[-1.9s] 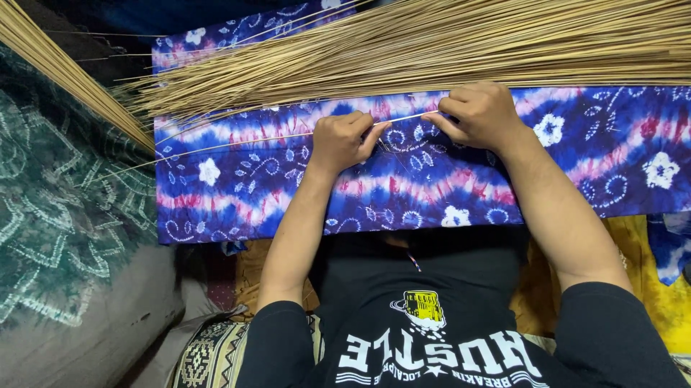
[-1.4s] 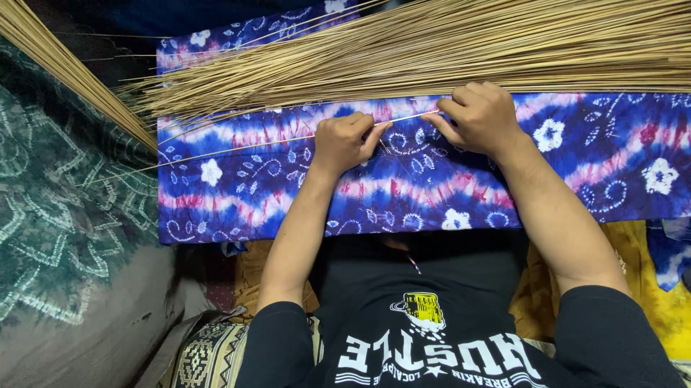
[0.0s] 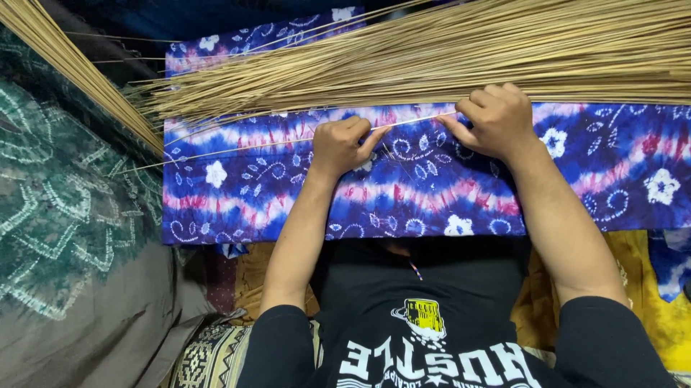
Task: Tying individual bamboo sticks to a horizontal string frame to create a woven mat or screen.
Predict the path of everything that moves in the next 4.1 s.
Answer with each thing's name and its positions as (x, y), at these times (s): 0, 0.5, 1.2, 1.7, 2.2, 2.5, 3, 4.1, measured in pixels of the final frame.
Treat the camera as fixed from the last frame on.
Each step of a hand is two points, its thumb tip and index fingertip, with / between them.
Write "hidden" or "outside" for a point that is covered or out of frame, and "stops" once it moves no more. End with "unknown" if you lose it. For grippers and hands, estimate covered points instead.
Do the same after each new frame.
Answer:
thin bamboo stick: (367, 129) (374, 127) (393, 126) (402, 126) (409, 126) stops
right hand: (444, 116)/(466, 114) (444, 122)/(469, 121) (453, 117)/(481, 119) (456, 121)/(478, 122) stops

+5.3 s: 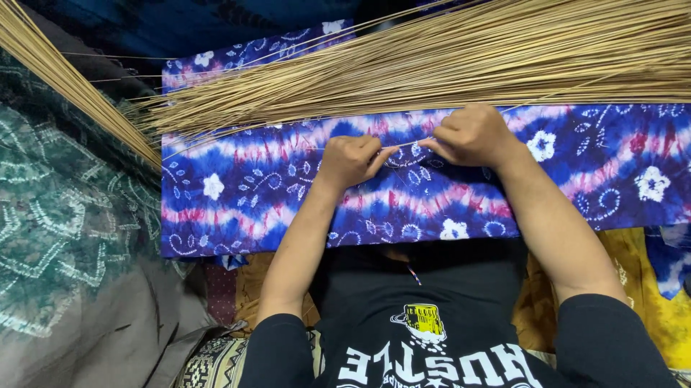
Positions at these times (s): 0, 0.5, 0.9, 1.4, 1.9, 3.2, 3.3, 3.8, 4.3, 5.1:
thin bamboo stick: (408, 143) (409, 141) (409, 140) (410, 135) (411, 136) (406, 128) (404, 143) (403, 143) (402, 142) (408, 126)
left hand: (394, 150)/(371, 158) (394, 148)/(372, 158) (392, 148)/(370, 157) (384, 145)/(362, 153) (386, 143)/(391, 144) (370, 138)/(348, 146) (391, 147)/(367, 155) (391, 149)/(367, 156) (390, 147)/(367, 154) (391, 134)/(363, 149)
right hand: (426, 138)/(449, 140) (433, 135)/(455, 135) (436, 134)/(459, 134) (437, 130)/(461, 131) (428, 134)/(444, 136) (449, 119)/(468, 125) (438, 133)/(451, 138) (439, 131)/(455, 136) (438, 131)/(462, 135) (461, 115)/(487, 117)

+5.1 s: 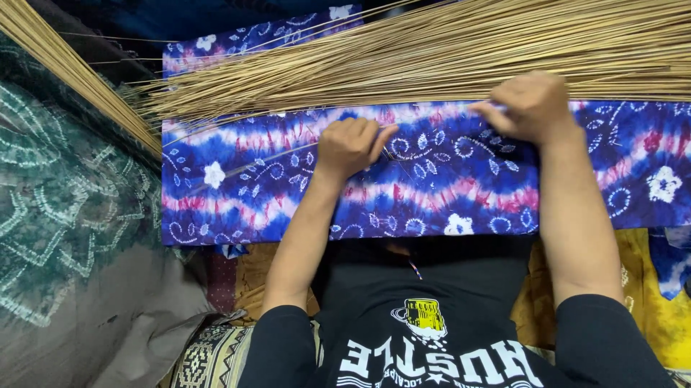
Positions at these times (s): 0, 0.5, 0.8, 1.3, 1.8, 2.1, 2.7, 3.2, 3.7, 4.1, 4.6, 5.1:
thin bamboo stick: (416, 119) (354, 145) (369, 130) (358, 135) (368, 143) (380, 139) (374, 139) (374, 140) (373, 146) (414, 130) (422, 132) (439, 128)
left hand: (398, 127)/(369, 141) (409, 144)/(386, 152) (384, 132)/(359, 142) (389, 134)/(367, 143) (409, 141)/(386, 149) (404, 139)/(380, 148) (401, 138)/(378, 149) (405, 138)/(384, 149) (406, 145)/(384, 153) (396, 137)/(374, 148) (396, 140)/(375, 151) (387, 137)/(364, 148)
right hand: (471, 109)/(497, 112) (427, 141)/(452, 140) (473, 113)/(499, 116) (462, 113)/(491, 116) (427, 139)/(453, 138) (447, 128)/(476, 128) (452, 125)/(488, 124) (448, 127)/(480, 128) (438, 144)/(470, 140) (458, 125)/(489, 124) (459, 125)/(495, 126) (463, 124)/(497, 126)

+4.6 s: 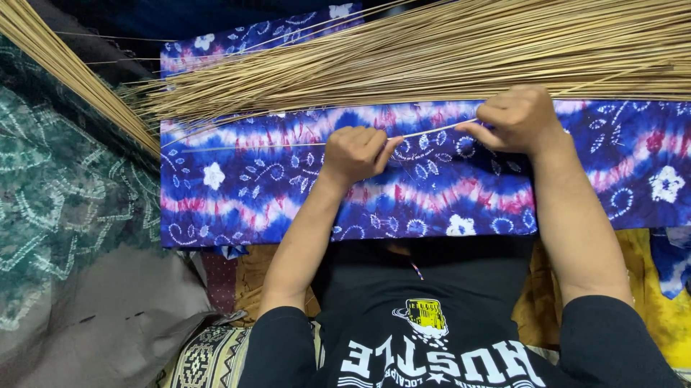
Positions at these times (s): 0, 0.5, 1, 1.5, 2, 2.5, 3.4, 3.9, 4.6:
thin bamboo stick: (423, 133) (440, 128) (443, 140) (444, 141) (446, 140) (445, 139) (470, 114) (470, 110) (456, 118)
left hand: (397, 140)/(376, 152) (388, 138)/(365, 149) (408, 148)/(387, 158) (409, 149)/(391, 158) (408, 145)/(390, 156) (403, 145)/(386, 156) (380, 128)/(363, 147) (362, 121)/(351, 142) (353, 106)/(337, 129)
right hand: (460, 125)/(496, 126) (464, 124)/(498, 125) (433, 144)/(464, 143) (425, 147)/(453, 148) (431, 145)/(459, 145) (431, 141)/(461, 141) (467, 111)/(506, 123) (479, 104)/(522, 113) (460, 116)/(499, 127)

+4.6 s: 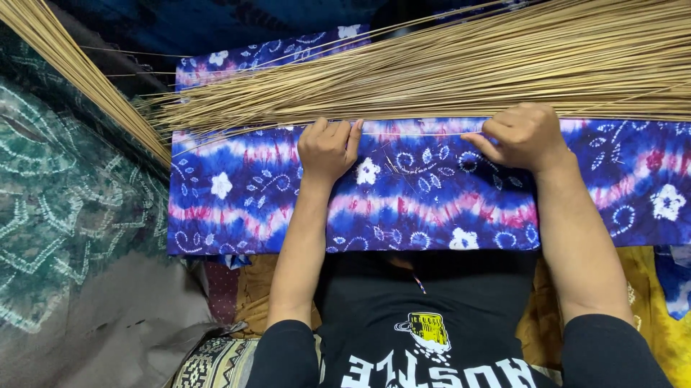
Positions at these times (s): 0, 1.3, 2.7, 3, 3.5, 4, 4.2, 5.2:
thin bamboo stick: (459, 134) (424, 170) (426, 177) stops
left hand: (360, 120)/(344, 143) (264, 177)/(246, 194) (376, 104)/(377, 92) (331, 94)/(342, 83) (289, 85)/(291, 78) (289, 89)/(294, 83) (307, 100)/(323, 87) (350, 106)/(356, 102)
right hand: (463, 132)/(502, 143) (532, 162)/(562, 174) (460, 83)/(455, 81) (526, 72)/(508, 61) (576, 38)/(574, 37) (588, 64)/(571, 36) (529, 67)/(508, 57) (520, 85)/(490, 67)

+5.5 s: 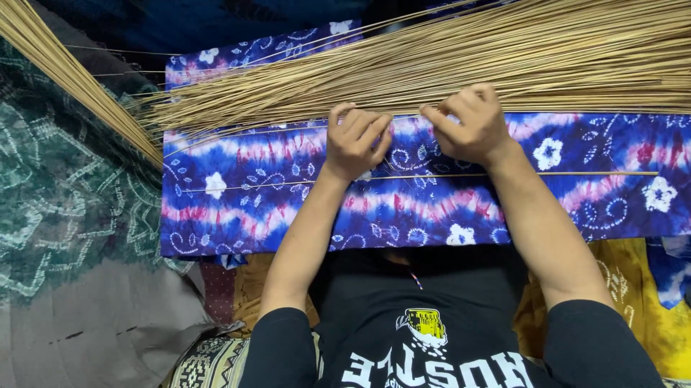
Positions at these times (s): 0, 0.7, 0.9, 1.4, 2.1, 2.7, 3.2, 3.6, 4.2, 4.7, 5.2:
thin bamboo stick: (443, 111) (450, 104) (448, 107) (450, 106) (445, 113) (450, 118) (449, 130) (450, 133) (447, 132) (447, 129) (451, 143)
left hand: (388, 125)/(391, 118) (377, 122)/(380, 116) (379, 123)/(382, 118) (369, 120)/(372, 115) (383, 126)/(383, 124) (382, 129)/(381, 127) (392, 137)/(388, 137) (390, 143)/(387, 146) (386, 145)/(388, 141) (394, 137)/(389, 136) (405, 142)/(402, 137)
right hand: (439, 113)/(426, 112) (452, 102)/(437, 101) (448, 105)/(435, 106) (454, 90)/(451, 96) (453, 108)/(454, 109) (459, 117)/(468, 111) (433, 130)/(427, 131) (431, 134)/(432, 138) (431, 133)/(429, 133) (428, 127)/(425, 127) (428, 141)/(426, 140)

